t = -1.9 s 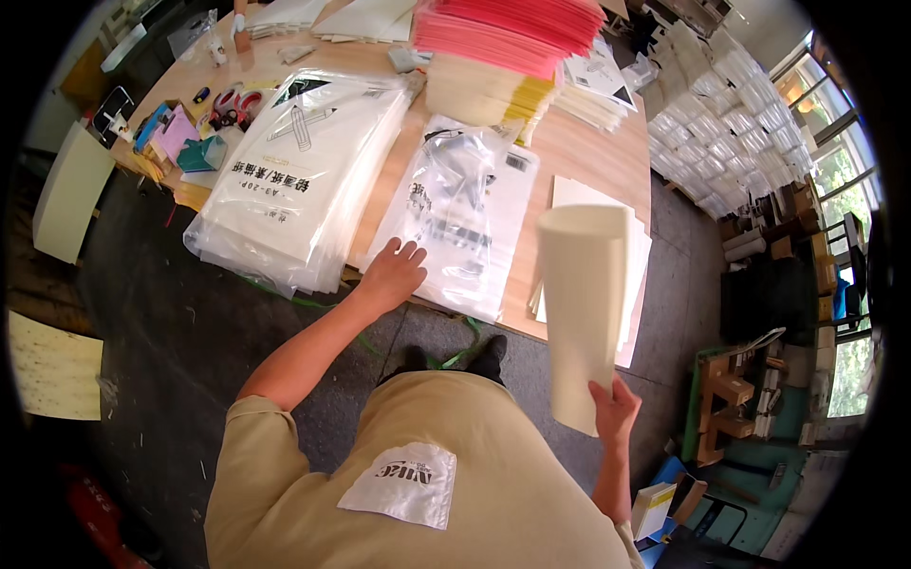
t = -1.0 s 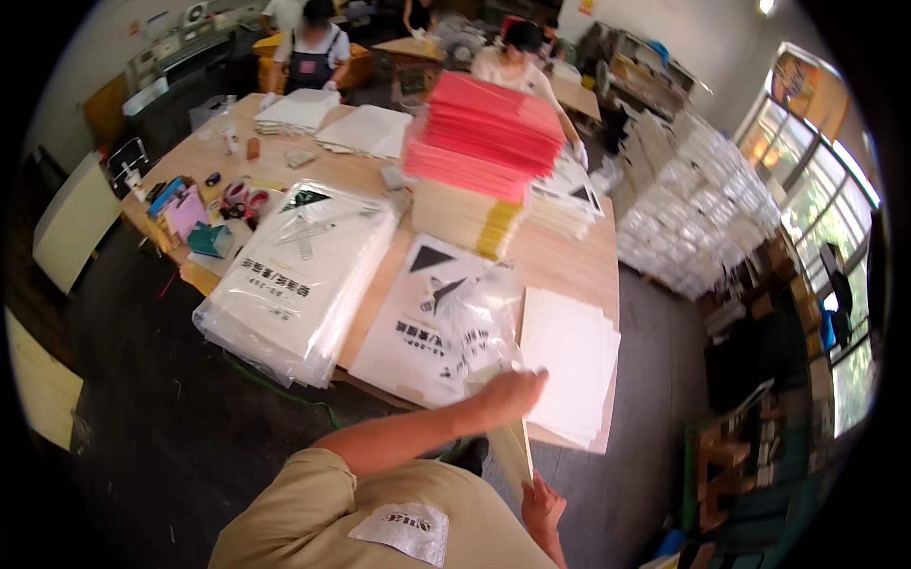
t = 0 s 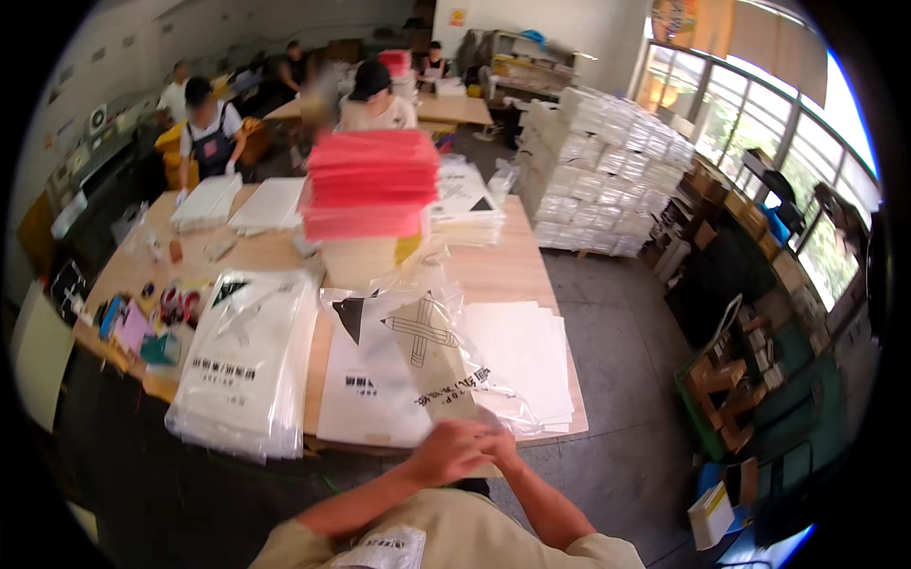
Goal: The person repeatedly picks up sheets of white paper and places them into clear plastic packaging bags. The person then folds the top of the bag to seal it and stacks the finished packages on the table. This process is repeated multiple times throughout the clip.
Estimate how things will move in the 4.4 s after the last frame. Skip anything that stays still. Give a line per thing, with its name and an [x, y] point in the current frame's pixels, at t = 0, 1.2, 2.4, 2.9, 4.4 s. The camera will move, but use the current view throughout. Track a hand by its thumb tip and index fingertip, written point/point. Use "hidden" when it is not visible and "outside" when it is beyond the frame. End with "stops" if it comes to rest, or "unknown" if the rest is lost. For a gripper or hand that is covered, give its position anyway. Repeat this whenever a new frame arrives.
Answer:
white paper sheets: [444, 373] [412, 385] [398, 408] [405, 364] [404, 342]
clear printed plastic bag: [434, 356] [403, 367] [393, 390] [402, 353] [404, 338]
left hand: [481, 464]/[496, 435] [383, 454]/[383, 449] [361, 450]/[362, 439] [315, 352]/[317, 353] [305, 321]/[300, 319]
right hand: [469, 431]/[473, 415] [425, 412]/[434, 406] [449, 438]/[459, 428] [491, 323]/[499, 330] [511, 269]/[530, 275]

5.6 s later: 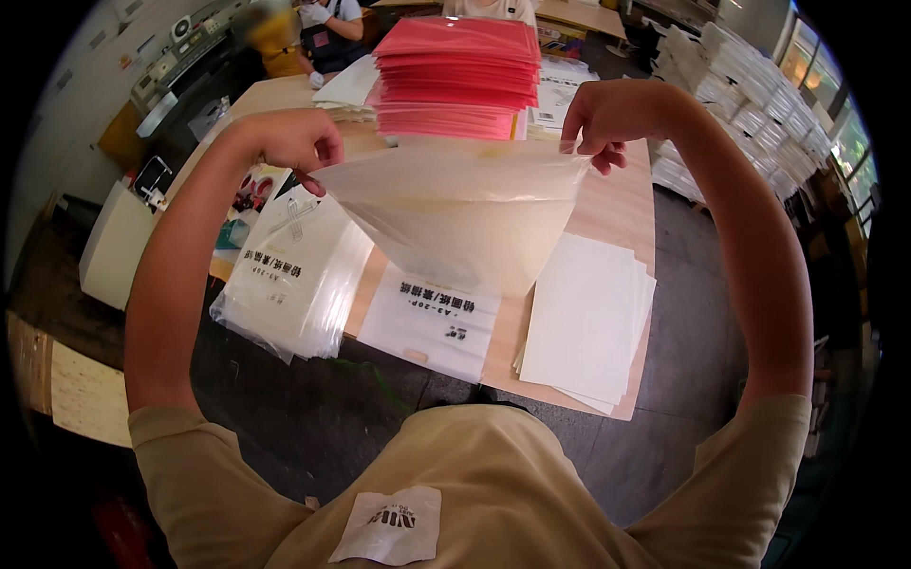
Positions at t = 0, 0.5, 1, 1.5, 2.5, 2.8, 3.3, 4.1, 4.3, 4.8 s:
white paper sheets: [458, 220] [453, 236] [460, 229] [453, 220] [437, 325] [433, 325] [437, 328] [297, 241] stops
clear printed plastic bag: [458, 213] [451, 222] [460, 208] [452, 198] [437, 327] [432, 329] [436, 331] [295, 246] stops
left hand: [315, 173]/[334, 176] [344, 188]/[341, 190] [349, 157]/[341, 158] [328, 144]/[324, 145] [363, 373]/[365, 371] [360, 385]/[364, 376] [392, 373]/[390, 357] [254, 288]/[252, 280] [249, 277]/[239, 263] [232, 282]/[220, 265]
right hand: [586, 157]/[578, 160] [567, 132]/[567, 136] [579, 136]/[580, 139] [569, 136]/[568, 142] [493, 408]/[491, 408] [505, 408]/[513, 405] [483, 394]/[484, 386] [336, 309]/[353, 305] [315, 303]/[343, 289] [407, 343]/[411, 325]

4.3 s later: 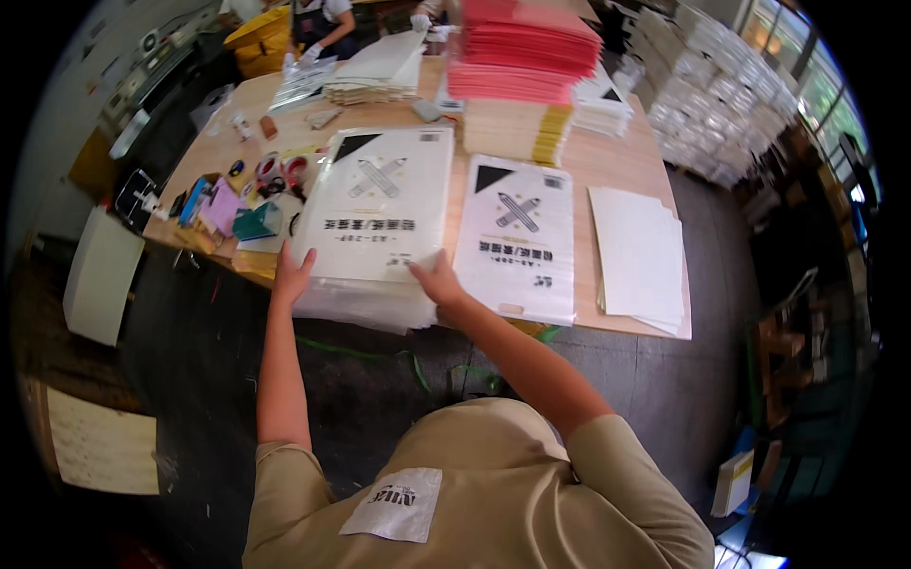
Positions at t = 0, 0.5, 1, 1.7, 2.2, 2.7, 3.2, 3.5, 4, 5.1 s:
white paper sheets: [376, 201] [399, 192] stops
clear printed plastic bag: [374, 206] [398, 196] stops
clear printed plastic bag: [518, 238] [518, 238] [519, 237] [549, 226] [562, 224] [564, 261] [549, 276] [557, 266] [553, 260] [537, 247]
left hand: [311, 252]/[292, 240] [300, 254]/[281, 237] [514, 319]/[512, 300] [559, 272]/[547, 275] [577, 262]/[577, 269] [555, 275]/[547, 264] [537, 264]/[532, 261] [525, 250]/[521, 250] [499, 248]/[499, 234] [464, 215]/[463, 217]
right hand: [408, 267]/[431, 251] [503, 299]/[505, 281] [560, 301]/[560, 297] [623, 239]/[620, 242] [592, 261]/[586, 266] [627, 275]/[616, 276] [586, 301]/[589, 296] [600, 297]/[604, 293] [627, 280]/[623, 278] [616, 231]/[612, 228]

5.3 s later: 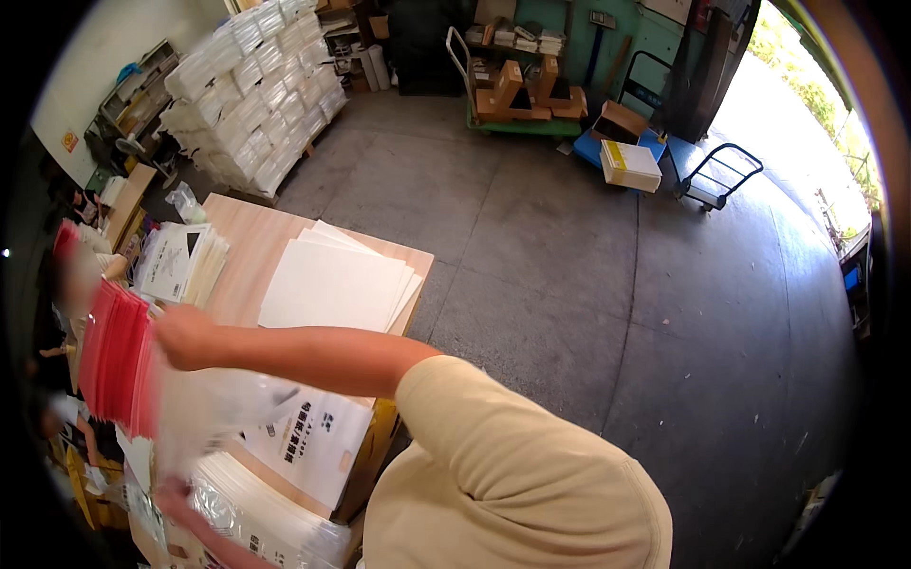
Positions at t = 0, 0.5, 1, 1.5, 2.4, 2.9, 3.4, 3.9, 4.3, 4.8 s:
clear printed plastic bag: [206, 413] [295, 447] [271, 419] [272, 419] [302, 422] stops
white paper sheets: [335, 292] [335, 292] [335, 292] [335, 292] [335, 292] [335, 292] [332, 300] [367, 335] [380, 327] [380, 322]
left hand: [171, 486]/[176, 483] [284, 509]/[292, 510] [250, 482]/[237, 470] [237, 475]/[224, 457] [301, 478]/[284, 459] [322, 474]/[298, 456] [370, 457]/[343, 444] [365, 371]/[367, 365] [363, 370]/[354, 361] [359, 365]/[338, 357]
right hand: [177, 348]/[177, 345] [316, 397]/[320, 399] [326, 378]/[310, 367] [331, 389]/[322, 391] [363, 406]/[352, 399] [391, 360]/[380, 352] [386, 347]/[381, 344] [414, 367]/[403, 368] [429, 273]/[430, 280] [408, 290]/[399, 291]

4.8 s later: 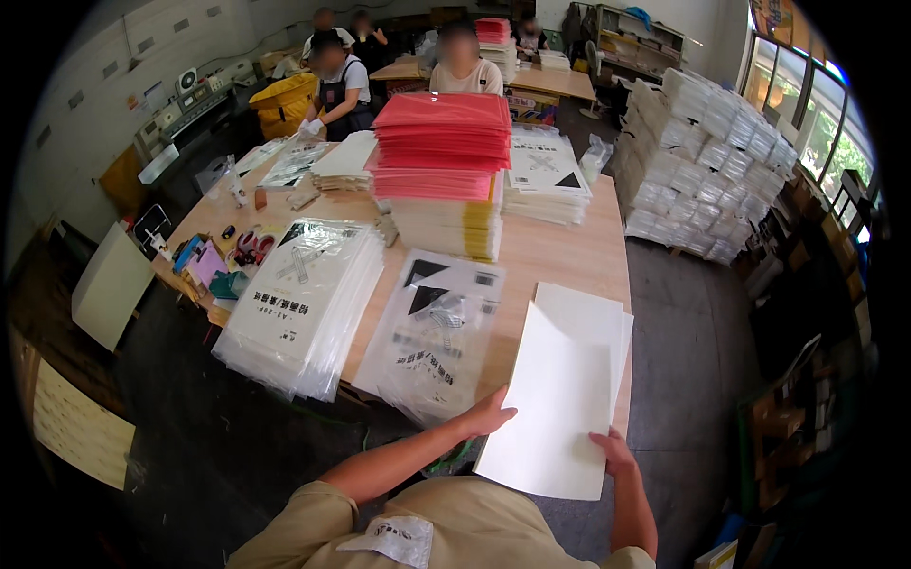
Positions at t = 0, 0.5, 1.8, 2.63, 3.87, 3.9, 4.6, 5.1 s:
clear printed plastic bag: [431, 353] [431, 353] [431, 353] [435, 343] [449, 372] [450, 372] [473, 352] [446, 362]
white paper sheets: [552, 408] [624, 319] [590, 364] [468, 450] [459, 406] [461, 406] [460, 372] [451, 383]
left hand: [515, 409]/[517, 385] [554, 458]/[558, 381] [491, 427]/[483, 369] [433, 369]/[440, 356] [446, 458]/[454, 457] [447, 461]/[456, 460] [391, 419]/[402, 414] [361, 415]/[373, 402]
right hand: [590, 434]/[587, 424] [547, 448]/[596, 389] [560, 448]/[570, 430] [467, 519]/[483, 504] [446, 470]/[459, 461] [448, 467]/[460, 457] [440, 410]/[454, 402] [436, 402]/[456, 391]

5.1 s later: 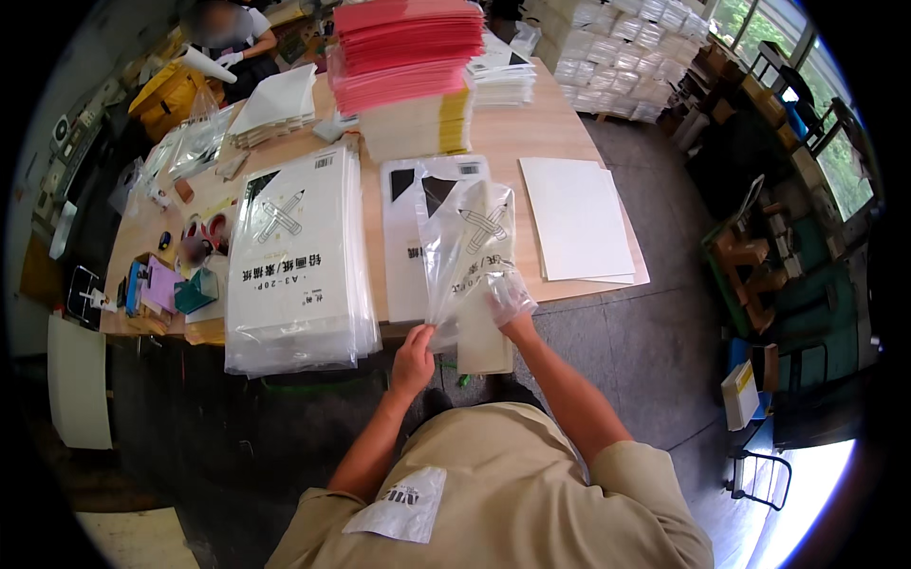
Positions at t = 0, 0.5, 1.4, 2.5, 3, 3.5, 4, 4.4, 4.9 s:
clear printed plastic bag: [470, 259] [465, 271] [497, 282] [499, 287] [515, 230] [512, 198] [505, 246] [508, 226] [515, 216]
white paper sheets: [484, 277] [466, 285] [493, 297] [506, 298] [517, 237] [513, 209] [506, 256] [510, 239] [518, 231]
left hand: [424, 346]/[432, 325] [440, 357]/[418, 321] [431, 346]/[431, 329] [434, 327]/[433, 325] [401, 231]/[383, 238] [397, 215]/[384, 221] [411, 232]/[399, 237] [409, 250]/[397, 248] [409, 219]/[401, 216]
right hand: [485, 299]/[498, 281] [482, 306]/[511, 280] [521, 354]/[531, 319] [594, 287]/[599, 291] [616, 177]/[629, 182] [614, 164]/[618, 173] [593, 207]/[602, 205] [608, 158]/[616, 160] [614, 152]/[617, 163]

